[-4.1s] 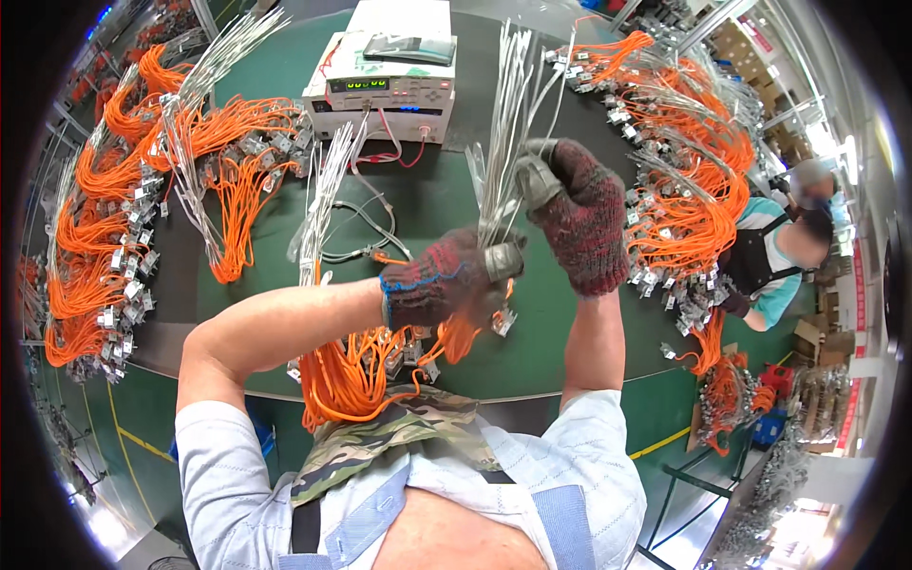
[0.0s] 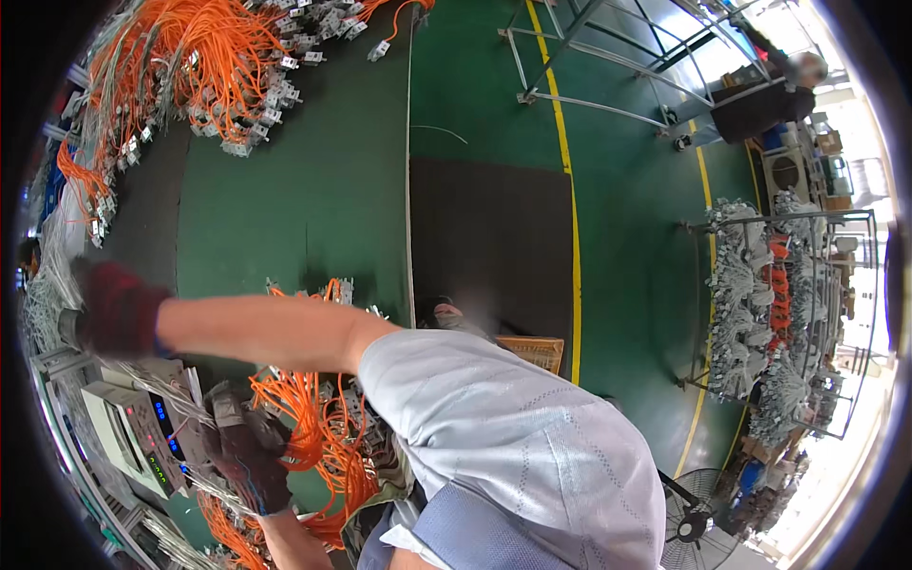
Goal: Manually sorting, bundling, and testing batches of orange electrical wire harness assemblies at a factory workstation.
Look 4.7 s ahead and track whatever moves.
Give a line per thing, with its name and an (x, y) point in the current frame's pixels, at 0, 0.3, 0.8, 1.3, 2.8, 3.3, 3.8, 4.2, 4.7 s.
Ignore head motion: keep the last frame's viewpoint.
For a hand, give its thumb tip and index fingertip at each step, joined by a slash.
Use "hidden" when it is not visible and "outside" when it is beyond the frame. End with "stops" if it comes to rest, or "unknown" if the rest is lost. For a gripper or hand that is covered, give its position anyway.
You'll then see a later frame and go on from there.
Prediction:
orange wire harness bundle with grey leads: (256, 416) (250, 432) (240, 434) (312, 446) (308, 457) (339, 478) outside (225, 431) (285, 358)
orange wire harness bundle with white leads: (328, 506) (328, 506) (329, 532) (297, 510) (306, 473) (343, 467) (345, 569) (257, 557) (273, 450)
left hand: (235, 410)/(229, 396) (200, 417)/(177, 403) (288, 541)/(262, 536) (304, 522)/(281, 515) (326, 483)/(296, 478) (265, 564)/(236, 514) unknown
right hand: (83, 306)/(92, 284) (255, 445)/(232, 413) (268, 463)/(270, 460) (338, 524)/(289, 471) (287, 475)/(272, 487) (359, 500)/(337, 505) (384, 514)/(373, 521) (135, 412)/(128, 430) (162, 377)/(149, 412)

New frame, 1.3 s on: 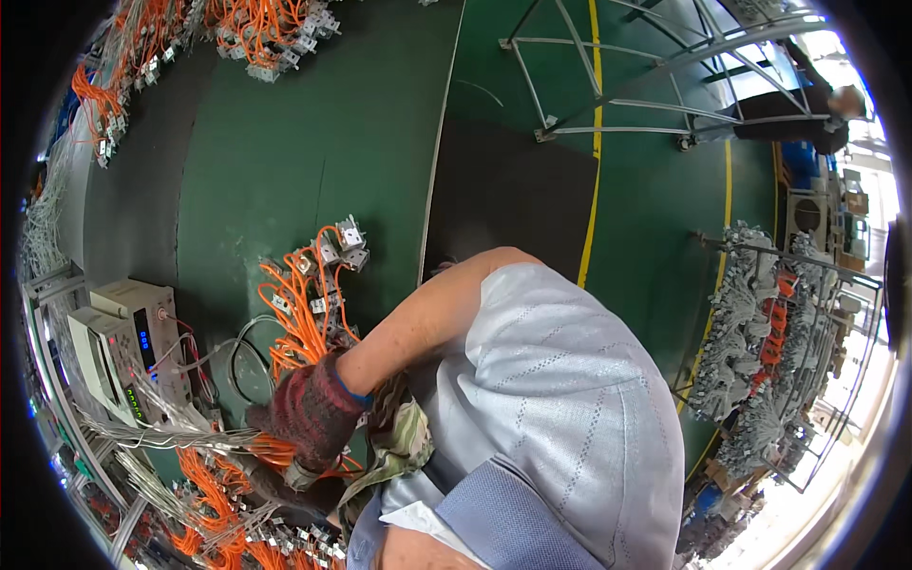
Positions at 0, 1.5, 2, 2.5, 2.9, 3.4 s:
orange wire harness bundle with grey leads: (296, 392) (292, 407) (321, 432) (312, 557) (206, 373) (283, 299)
orange wire harness bundle with white leads: (271, 456) (286, 431) (325, 422) (315, 543) (229, 527) (254, 414)
left hand: (276, 469)/(254, 458) (306, 434)/(275, 424) (232, 511)/(209, 455) unknown
right hand: (312, 480)/(269, 416) (267, 425)/(249, 434) (338, 458)/(314, 457) (365, 482)/(350, 484) (111, 349)/(103, 367) (139, 314)/(123, 352)

